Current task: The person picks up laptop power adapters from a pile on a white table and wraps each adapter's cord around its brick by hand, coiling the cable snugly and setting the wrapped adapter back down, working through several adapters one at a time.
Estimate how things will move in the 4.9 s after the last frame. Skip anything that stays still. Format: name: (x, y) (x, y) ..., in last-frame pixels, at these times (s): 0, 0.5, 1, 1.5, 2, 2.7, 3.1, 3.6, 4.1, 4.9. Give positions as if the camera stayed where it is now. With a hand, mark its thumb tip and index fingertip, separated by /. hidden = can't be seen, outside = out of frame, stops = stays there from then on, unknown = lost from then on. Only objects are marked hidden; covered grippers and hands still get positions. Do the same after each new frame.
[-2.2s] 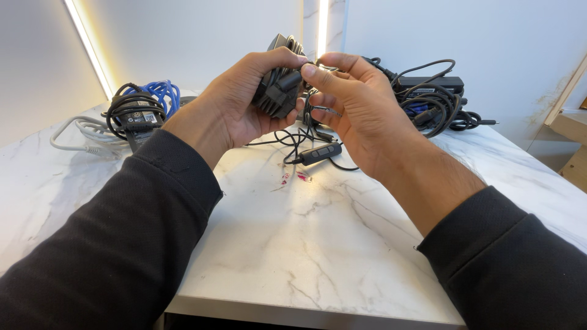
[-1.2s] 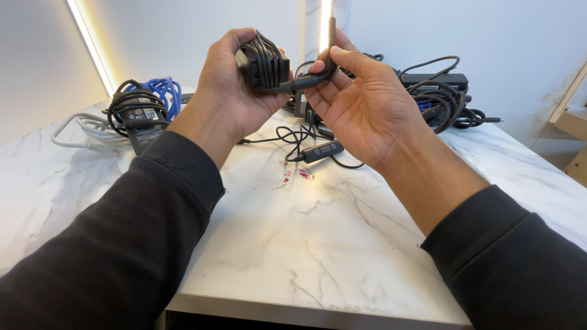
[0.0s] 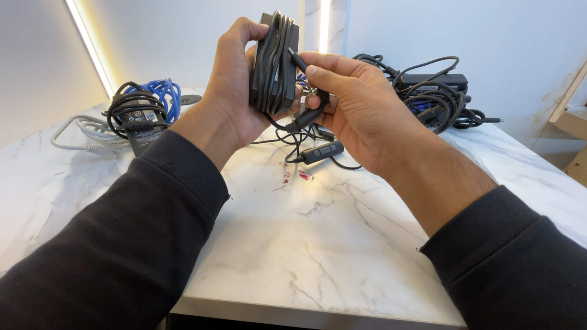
black power adapter with wrapped cord: (274, 64) (275, 68) (277, 72) (281, 69) (281, 80) (303, 96) (302, 99) (300, 109) (301, 117) (310, 111)
left hand: (260, 23)/(288, 53) (265, 34)/(281, 52) (269, 50)/(282, 58) (281, 51)/(280, 35) (282, 56)/(251, 25) (307, 53)/(310, 53) (307, 53)/(306, 56) (308, 58)/(311, 63) (318, 54)/(318, 74) (329, 60)/(330, 74)
right hand: (309, 66)/(294, 59) (316, 55)/(303, 43) (305, 71)/(292, 64) (313, 70)/(301, 63) (308, 78)/(296, 71) (328, 61)/(333, 58) (323, 60)/(319, 73) (310, 88)/(313, 71) (313, 92)/(317, 88) (327, 63)/(327, 42)

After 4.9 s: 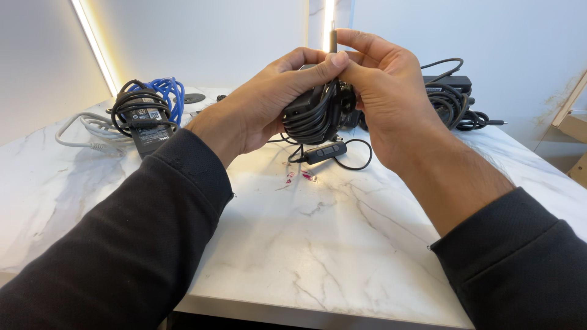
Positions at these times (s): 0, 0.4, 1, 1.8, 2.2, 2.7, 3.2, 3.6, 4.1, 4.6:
black power adapter with wrapped cord: (315, 110) (315, 115) (319, 127) (318, 131) (321, 136) (310, 106) (288, 80) (236, 72) (163, 85) (44, 82)
left hand: (335, 59)/(336, 73) (334, 77)/(343, 74) (343, 95)/(342, 89) (346, 106)/(348, 97) (349, 106)/(350, 118) (316, 51)/(333, 75) (266, 17)/(290, 37) (188, 34)/(179, 29) (146, 62)/(160, 86) (46, 56)/(19, 35)
right hand: (333, 62)/(333, 40) (338, 57)/(331, 43) (347, 48)/(345, 38) (379, 32)/(380, 36) (376, 36)/(375, 40) (325, 52)/(328, 61) (291, 67)/(304, 65) (223, 74)/(265, 51) (146, 84)/(187, 59) (76, 115)/(98, 64)

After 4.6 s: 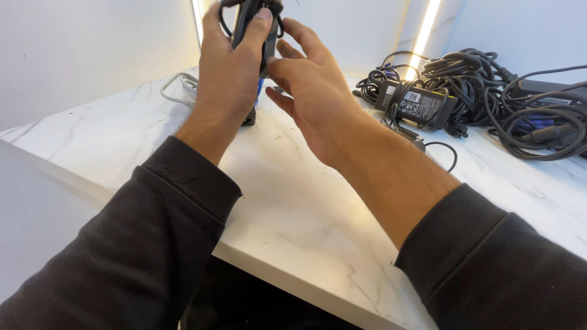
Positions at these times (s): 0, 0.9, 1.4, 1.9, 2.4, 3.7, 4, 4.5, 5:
black power adapter with wrapped cord: (255, 32) (199, 55) (211, 110) (274, 105) stops
thin black USB cable with inline remote: (417, 145) (417, 145) (417, 145) (417, 145) (417, 145) (501, 144) (483, 151) (515, 116) (537, 95)
left hand: (265, 9)/outside (208, 77)/(164, 54) (234, 75)/(184, 69) (238, 61)/(202, 28) (363, 26)/(346, 33) (506, 158)/(467, 97) (495, 161)/(446, 88) (485, 120)/(469, 109) (507, 92)/(521, 65)
right hand: (270, 65)/(285, 23) (272, 116)/(277, 91) (273, 123)/(279, 84) (269, 130)/(279, 85) (337, 90)/(356, 66) (575, 116)/outside (580, 92)/outside (514, 85)/(506, 99) (562, 70)/(552, 67)

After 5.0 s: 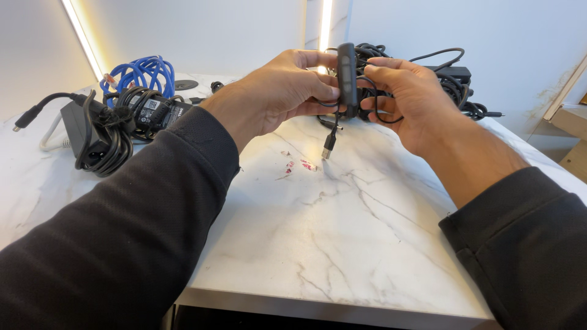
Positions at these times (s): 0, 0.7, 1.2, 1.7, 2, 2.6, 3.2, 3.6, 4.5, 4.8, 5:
thin black USB cable with inline remote: (347, 90) (337, 109) (328, 109) (321, 111) (329, 114) (344, 83) (364, 93) (364, 92) (337, 100) (346, 109) (355, 107)
left hand: (336, 89)/(345, 64) (326, 67)/(326, 53) (300, 65)/(315, 55) (331, 64)/(322, 55) (347, 96)/(343, 81) (313, 103)/(329, 70) (353, 98)/(349, 68) (361, 96)/(359, 100) (316, 39)/(323, 52) (294, 34)/(303, 46) (307, 47)/(314, 59)
right hand: (371, 66)/(367, 64) (359, 58)/(366, 66) (358, 80)/(353, 80) (323, 143)/(327, 137) (338, 118)/(336, 115) (370, 83)/(362, 78) (373, 79)/(370, 79) (374, 59)/(378, 60) (339, 78)/(330, 70) (344, 99)/(347, 95) (362, 92)/(364, 83)

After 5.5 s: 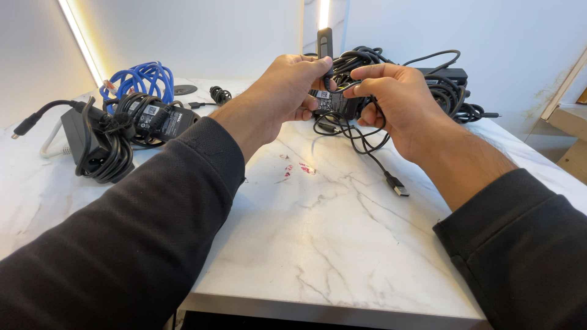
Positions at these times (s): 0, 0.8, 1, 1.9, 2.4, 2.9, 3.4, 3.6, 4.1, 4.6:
thin black USB cable with inline remote: (347, 105) (349, 103) (353, 102) (377, 132) (359, 126) (346, 112) (351, 117) (359, 113) (371, 85) (354, 89)
left hand: (327, 62)/(330, 77) (328, 82)/(324, 81) (329, 82)/(331, 81) (355, 121)/(352, 123) (330, 116)/(326, 121) (327, 109)/(324, 106) (331, 114)/(333, 112) (333, 109)/(338, 103) (355, 69)/(361, 79) (337, 65)/(333, 68)
right hand: (359, 90)/(355, 76) (362, 78)/(360, 65) (363, 73)/(366, 60) (382, 65)/(391, 71) (347, 97)/(364, 119) (345, 110)/(353, 104) (350, 106)/(354, 99) (356, 93)/(361, 93) (359, 73)/(362, 90) (349, 82)/(346, 97)

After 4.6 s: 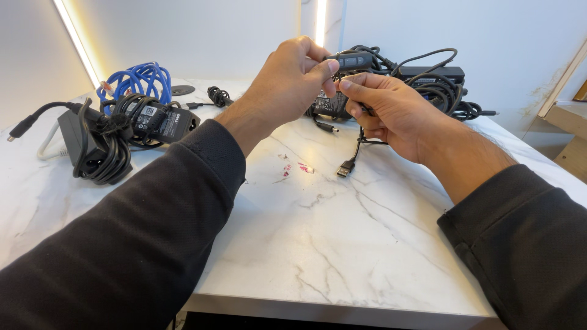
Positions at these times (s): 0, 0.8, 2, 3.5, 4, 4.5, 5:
thin black USB cable with inline remote: (351, 87) (343, 115) (360, 113) (345, 131) (348, 130) (350, 125) (354, 109)
left hand: (333, 63)/(330, 66) (328, 95)/(327, 84) (327, 104)/(341, 102) (319, 96)/(307, 87) (328, 108)/(327, 96) (329, 113)/(327, 108) (337, 111)/(338, 109)
right hand: (345, 80)/(343, 95) (328, 105)/(324, 118) (358, 82)/(365, 89) (331, 105)/(330, 119) (334, 110)/(338, 124) (333, 127)/(337, 120) (360, 89)/(360, 86)

